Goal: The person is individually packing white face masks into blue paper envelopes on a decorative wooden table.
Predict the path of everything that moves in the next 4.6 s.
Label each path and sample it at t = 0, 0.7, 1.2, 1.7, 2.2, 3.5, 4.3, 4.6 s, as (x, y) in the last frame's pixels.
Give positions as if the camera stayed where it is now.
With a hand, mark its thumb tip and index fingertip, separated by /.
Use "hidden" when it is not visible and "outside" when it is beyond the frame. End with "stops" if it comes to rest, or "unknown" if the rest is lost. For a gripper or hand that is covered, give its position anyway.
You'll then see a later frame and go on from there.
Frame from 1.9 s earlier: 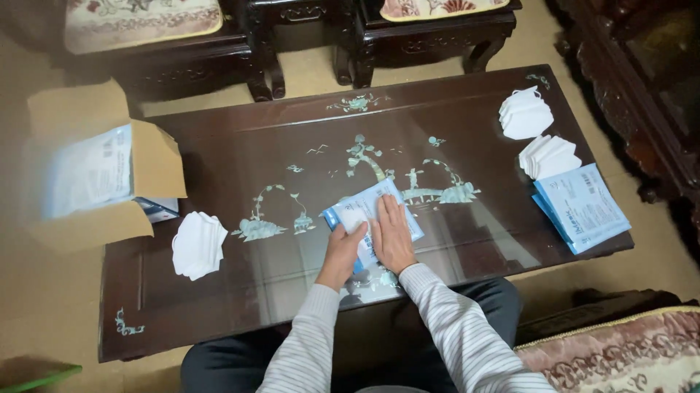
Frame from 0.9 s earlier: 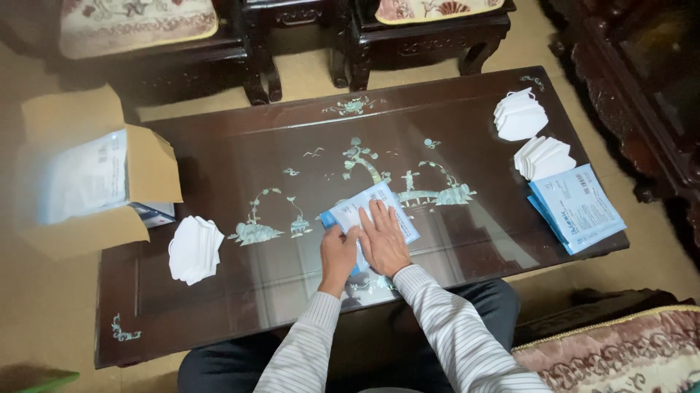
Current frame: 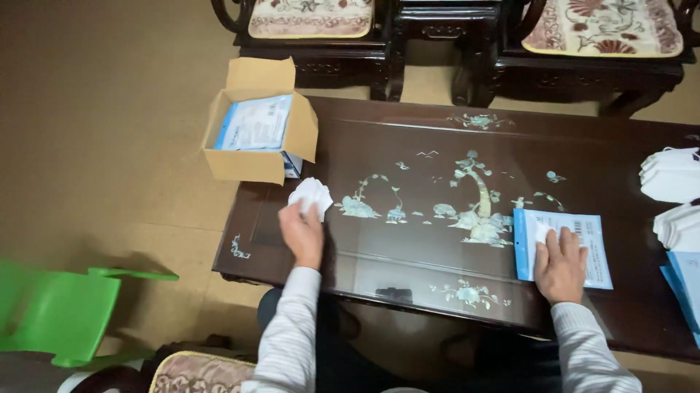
blue mask envelope: (561, 249) (561, 248) (560, 247) (560, 247) (560, 247) (562, 246) (459, 242) (455, 237)
white face mask: (308, 201) (307, 201) (399, 220) (427, 221) (429, 216) (428, 234) (427, 244) (434, 236)
left hand: (318, 206)/(304, 200) (308, 212)/(288, 201) (388, 222)/(378, 226) (422, 221)/(419, 222) (423, 230)/(422, 230) (430, 228)/(419, 224) (431, 239)/(427, 238) (445, 218)/(428, 223)
right hand: (541, 246)/(549, 233) (539, 247)/(547, 236) (484, 225)/(480, 219) (432, 229)/(432, 231) (433, 228)/(434, 233) (525, 251)/(537, 247) (440, 254)/(444, 251) (455, 236)/(466, 217)

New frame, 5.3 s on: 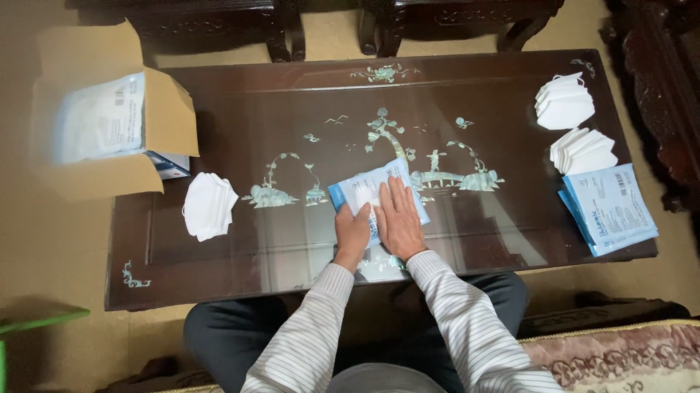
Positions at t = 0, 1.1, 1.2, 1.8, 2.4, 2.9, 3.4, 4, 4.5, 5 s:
blue mask envelope: (378, 202) (471, 187) stops
white face mask: hidden hidden hidden (205, 201) (338, 201) (354, 190) (354, 186) (360, 216) (350, 206) (350, 208)
left hand: (372, 201)/(365, 200) (335, 205)/(328, 199) (335, 205)/(330, 200) (208, 216)/(178, 212) (323, 206)/(315, 205) (349, 197)/(346, 201) (350, 201)/(348, 201) (349, 213)/(350, 209) (347, 198)/(343, 197) (348, 201)/(344, 198)
right hand: (376, 208)/(381, 183) (462, 191)/(466, 172) (464, 190)/(468, 171) (456, 192)/(464, 176) (367, 194)/(373, 183) (359, 198)/(361, 203) (358, 200)/(358, 202) (379, 185)/(363, 200) (387, 188)/(395, 181) (440, 192)/(448, 189)

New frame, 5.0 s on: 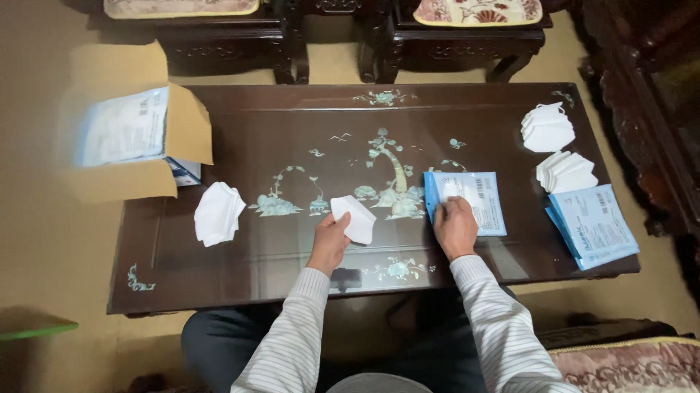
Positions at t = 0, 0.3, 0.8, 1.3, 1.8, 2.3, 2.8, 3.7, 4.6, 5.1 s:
blue mask envelope: (465, 203) (423, 204) (378, 217) (381, 214) (380, 214) (382, 216) (462, 205) stops
white face mask: (353, 218) (372, 225) (356, 228) (364, 209) hidden hidden hidden hidden hidden hidden
white face mask: hidden hidden hidden hidden hidden hidden hidden (216, 205) (354, 201) (354, 204)
left hand: (351, 211)/(347, 209) (370, 216)/(368, 214) (349, 217)/(349, 216) (377, 206)/(352, 209) (371, 213)/(366, 214) (341, 212)/(330, 210) (325, 211)/(329, 219) (214, 217)/(202, 218) (351, 213)/(348, 216) (349, 216)/(350, 214)
right hand: (436, 207)/(444, 205) (407, 213)/(411, 211) (372, 220)/(375, 214) (377, 219)/(383, 195) (374, 220)/(379, 196) (370, 221)/(379, 198) (448, 207)/(460, 190) (447, 204)/(464, 188) (363, 212)/(362, 213) (364, 216)/(363, 215)

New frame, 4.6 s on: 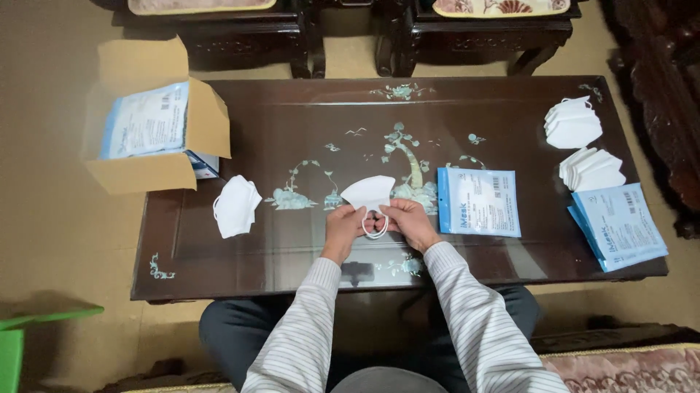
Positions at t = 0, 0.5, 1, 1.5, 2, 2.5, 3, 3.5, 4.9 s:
blue mask envelope: (478, 202) (478, 202) (478, 202) (480, 200) (473, 200) (410, 205) (398, 213) (399, 211) (476, 201)
white face mask: (369, 194) (369, 197) (368, 218) (370, 214) (370, 216) (376, 219) (376, 220) (383, 204) hidden
left hand: (366, 206)/(363, 208) (364, 209)/(364, 207) (344, 200)/(359, 197) (371, 203)/(366, 204) (370, 208)/(367, 205) (373, 216)/(369, 215) (376, 202)/(370, 205) (391, 211)/(385, 219) (343, 210)/(343, 215)
right hand: (377, 205)/(377, 206) (379, 209)/(377, 208) (379, 211)/(381, 205) (442, 193)/(450, 185) (450, 203)/(455, 201) (393, 217)/(395, 217) (393, 214)/(404, 192) (395, 215)/(402, 191) (459, 202)/(470, 184)

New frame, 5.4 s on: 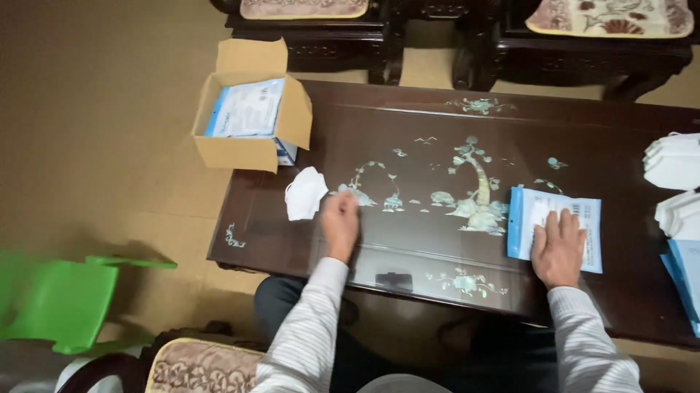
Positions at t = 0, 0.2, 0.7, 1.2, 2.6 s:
white face mask: (304, 194) (306, 191) (303, 190) (408, 209) (424, 204)
left hand: (354, 199)/(349, 194) (305, 202)/(289, 193) (303, 205)/(289, 199) (396, 216)/(388, 211) (418, 220)/(418, 218)
right hand: (540, 230)/(551, 215) (539, 229)/(549, 215) (538, 228)/(549, 213) (529, 226)/(555, 212) (431, 220)/(429, 219)

